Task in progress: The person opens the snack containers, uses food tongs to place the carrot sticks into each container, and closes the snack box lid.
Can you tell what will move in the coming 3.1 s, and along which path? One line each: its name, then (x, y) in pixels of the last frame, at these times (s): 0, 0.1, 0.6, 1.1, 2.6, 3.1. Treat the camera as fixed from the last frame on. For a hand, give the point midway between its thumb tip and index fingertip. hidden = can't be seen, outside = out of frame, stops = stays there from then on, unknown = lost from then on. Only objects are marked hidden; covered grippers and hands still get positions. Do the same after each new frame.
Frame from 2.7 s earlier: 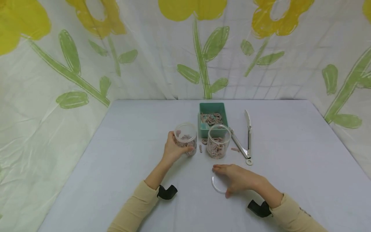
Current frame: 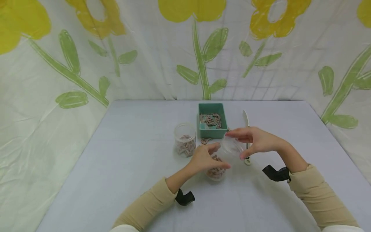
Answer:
clear plastic jar of snack sticks: (216, 167) (216, 167) (219, 155) (225, 165) (218, 153) (223, 145)
clear round plastic lid: (233, 145) (233, 146) (229, 144) (235, 146) (228, 146) (227, 140)
left hand: (222, 155) (222, 155) (222, 152) (227, 155) (219, 153) (223, 146)
right hand: (230, 145) (230, 145) (229, 136) (233, 129) (224, 146) (223, 140)

